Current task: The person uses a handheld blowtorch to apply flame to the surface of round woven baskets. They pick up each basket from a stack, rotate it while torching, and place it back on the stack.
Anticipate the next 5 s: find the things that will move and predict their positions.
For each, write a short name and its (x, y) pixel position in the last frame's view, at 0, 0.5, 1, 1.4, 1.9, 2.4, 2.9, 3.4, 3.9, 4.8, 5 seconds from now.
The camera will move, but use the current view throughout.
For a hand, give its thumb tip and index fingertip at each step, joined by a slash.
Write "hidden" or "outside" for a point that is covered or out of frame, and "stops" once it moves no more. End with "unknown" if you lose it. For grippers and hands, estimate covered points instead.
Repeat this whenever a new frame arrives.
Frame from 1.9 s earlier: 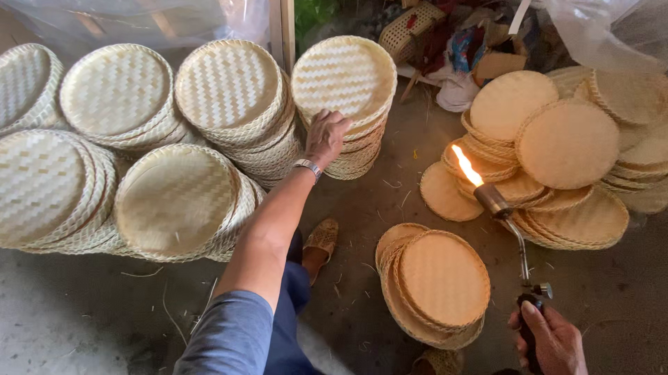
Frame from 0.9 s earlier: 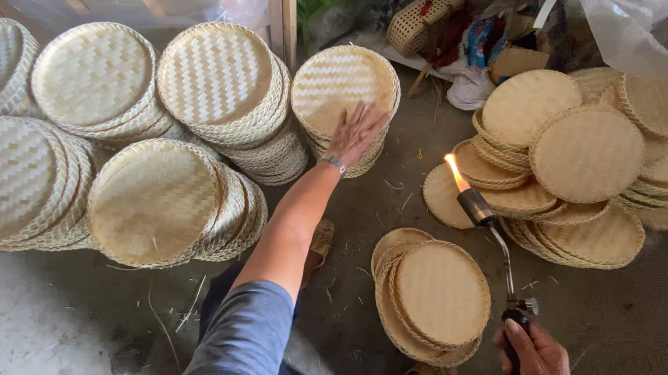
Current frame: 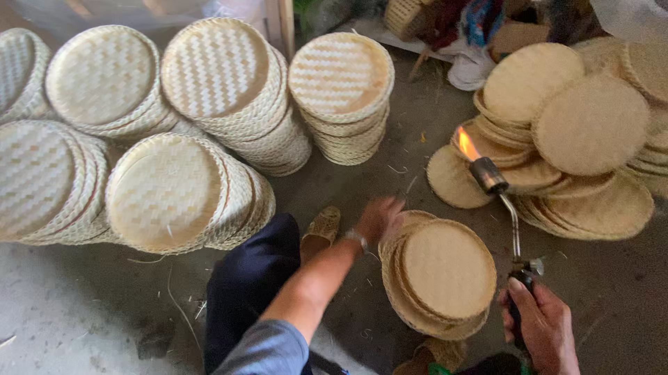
handheld gas blowtorch: (517, 242) (525, 262) (527, 290) (423, 308) (435, 298) (470, 295) (482, 296) (486, 289) (474, 286) (452, 293) (426, 321)
round woven bamboo basket: (449, 270) (437, 277) (409, 228) (334, 135) (324, 142) (351, 165) (353, 184) (351, 199) (349, 211) (355, 192) (341, 167)
left hand: (402, 219)/(402, 202) (392, 261)/(391, 245) (366, 226)/(363, 220) (312, 169)/(298, 159) (297, 175)/(288, 161) (306, 179)/(301, 166) (307, 182)/(300, 162) (309, 183)/(305, 164) (313, 186)/(310, 165) (318, 187)/(314, 173) (307, 181)/(304, 168)
right hand: (518, 282)/(507, 299) (524, 302)/(510, 316) (527, 332)/(510, 346) (435, 359)/outside (440, 337)/(438, 362) (474, 332)/(472, 362) (490, 335)/(486, 364) (491, 328)/(481, 355) (479, 316)/(472, 345) (453, 338)/(448, 363) (437, 357)/outside

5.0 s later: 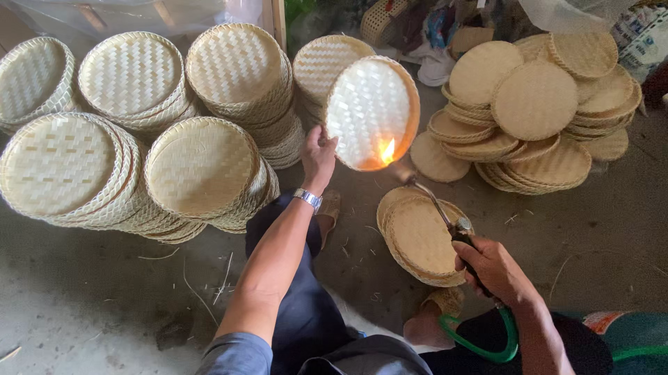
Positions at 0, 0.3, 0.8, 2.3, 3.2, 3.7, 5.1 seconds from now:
handheld gas blowtorch: (447, 219) (476, 171) (505, 165) (444, 205) (426, 218) (449, 204) (454, 216)
round woven bamboo basket: (372, 114) (381, 126) (394, 134) (387, 178) (369, 128) (356, 122) (366, 140)
left hand: (336, 139)/(332, 130) (341, 145)/(338, 139) (367, 182)/(365, 171) (348, 173)/(349, 173) (328, 153)/(326, 152) (318, 153)/(316, 146) (320, 148)/(322, 146)
right hand: (459, 240)/(462, 265) (476, 194)/(475, 217) (478, 191)/(479, 203) (462, 245)/(463, 259) (438, 249)/(442, 266) (453, 237)/(459, 256) (465, 243)/(468, 265)

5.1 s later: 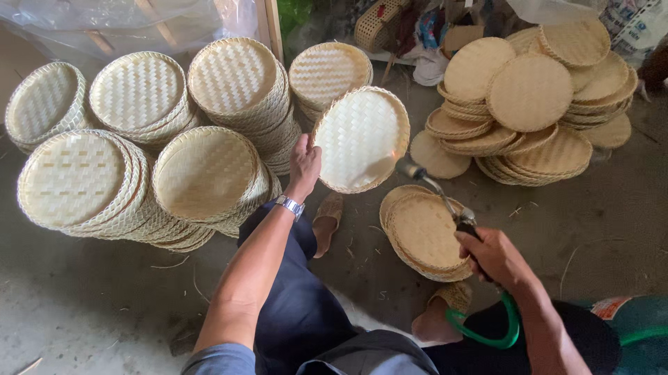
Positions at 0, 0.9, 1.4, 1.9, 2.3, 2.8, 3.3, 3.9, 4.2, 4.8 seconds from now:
handheld gas blowtorch: (449, 206) (454, 174) (484, 197) (495, 214) (461, 207) (461, 204) (442, 207) (442, 222) (452, 223) (464, 221)
round woven bamboo basket: (360, 140) (368, 149) (374, 174) (377, 179) (371, 173) (369, 166) (377, 151) (348, 130) (348, 123) (354, 118)
left hand: (316, 150)/(318, 148) (326, 154)/(325, 153) (353, 176)/(355, 153) (372, 179)/(366, 176) (353, 160)/(351, 172) (337, 155)/(341, 160) (342, 156)/(348, 151) (311, 149)/(315, 142) (301, 144)/(306, 136) (295, 127)/(302, 118)
right hand: (460, 231)/(466, 253) (457, 202)/(457, 221) (486, 227)/(483, 245) (496, 244)/(493, 264) (464, 239)/(466, 258) (470, 237)/(469, 255) (449, 240)/(452, 259) (452, 253)/(455, 272) (462, 251)/(466, 272) (478, 249)/(480, 271)

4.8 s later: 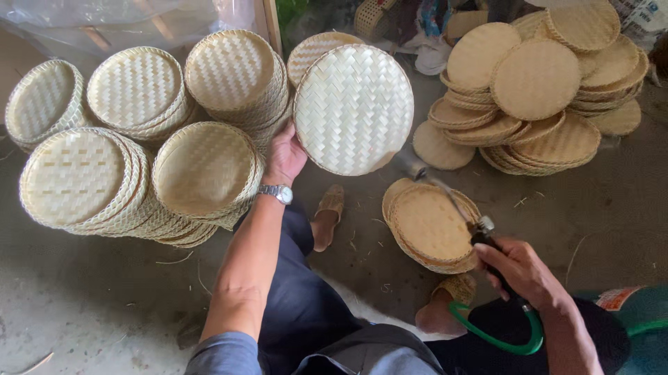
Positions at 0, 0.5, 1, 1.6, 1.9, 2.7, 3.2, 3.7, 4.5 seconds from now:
handheld gas blowtorch: (466, 215) (484, 205) (487, 198) (478, 187) (460, 210) (497, 190) (506, 172) (495, 174) (498, 163)
round woven bamboo basket: (353, 109) (354, 125) (358, 148) (368, 152) (378, 145) (385, 122) (337, 38) (335, 49) (332, 58)
left hand: (292, 120)/(300, 110) (293, 118)/(298, 114) (310, 129)/(317, 126) (332, 137)/(335, 137) (340, 137)/(343, 134) (359, 134)/(363, 123) (338, 80)/(347, 76) (331, 89)/(341, 82) (402, 222)/(397, 209)
right hand: (480, 243)/(481, 266) (497, 236)/(494, 258) (501, 227)/(497, 249) (490, 220)/(487, 239) (470, 236)/(473, 257) (504, 223)/(501, 242) (512, 203)/(505, 219) (501, 205)/(497, 215) (501, 193)/(496, 208)

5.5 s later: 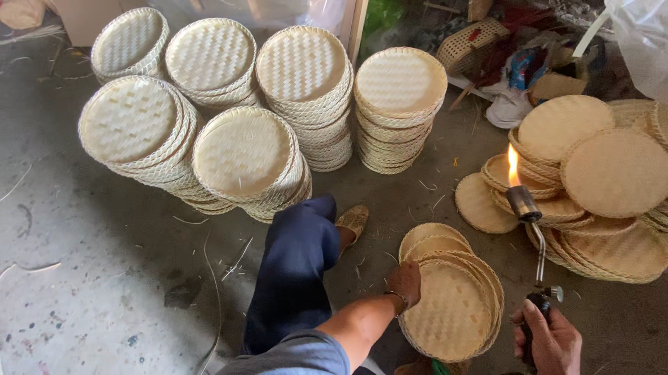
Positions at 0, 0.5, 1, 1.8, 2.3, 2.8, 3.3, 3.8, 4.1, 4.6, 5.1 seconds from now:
handheld gas blowtorch: (541, 271) (535, 268) (532, 265) (542, 272) (543, 277) (481, 286) (475, 274) (501, 274) (508, 274) (513, 275) (506, 272)
round woven bamboo basket: (446, 307) (452, 307) (438, 290) (429, 265) (428, 248) (417, 152) (411, 139) (416, 143) (413, 152) (409, 166) (404, 179)
left hand: (411, 284)/(411, 268) (415, 280)/(413, 268) (405, 254)/(401, 247) (391, 249)/(388, 242) (392, 227)/(390, 217) (377, 164)/(374, 162) (363, 161)/(364, 147) (363, 156)/(367, 142) (360, 157)/(366, 143) stops
right hand: (529, 303)/(519, 316) (525, 299)/(516, 311) (518, 299)/(513, 311) (524, 305)/(522, 316) (526, 311)/(522, 323) (485, 326)/(477, 343) (470, 309)/(466, 331) (494, 312)/(486, 334) (504, 309)/(496, 335) (510, 310)/(499, 334) (509, 305)/(497, 330)

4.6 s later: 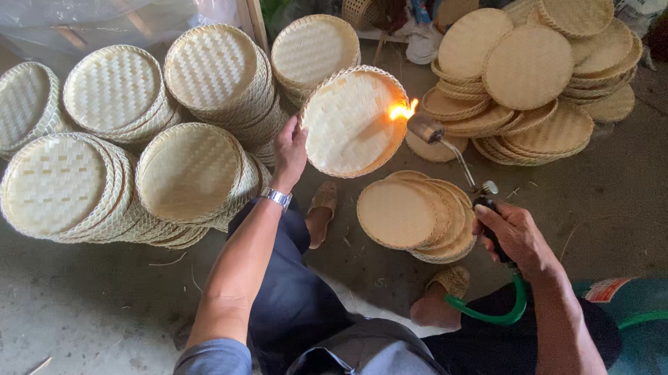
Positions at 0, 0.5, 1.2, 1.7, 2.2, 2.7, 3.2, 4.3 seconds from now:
handheld gas blowtorch: (471, 180) (465, 180) (438, 173) (452, 203) (415, 183) (485, 172) (491, 168) (417, 197)
round woven bamboo basket: (354, 123) (354, 138) (361, 159) (373, 147) (386, 150) (405, 166) (416, 211) (381, 171)
left hand: (307, 130)/(308, 117) (307, 134)/(304, 120) (324, 144)/(322, 131) (331, 153)/(329, 140) (345, 168)/(342, 155) (363, 205)/(363, 189) (358, 187)/(347, 164) (343, 168)/(341, 167)
right hand: (478, 208)/(477, 232) (476, 206)/(475, 230) (451, 201)/(454, 223) (459, 231)/(458, 253) (427, 214)/(429, 231) (458, 201)/(465, 211) (475, 213)/(482, 214) (434, 233)/(436, 241)

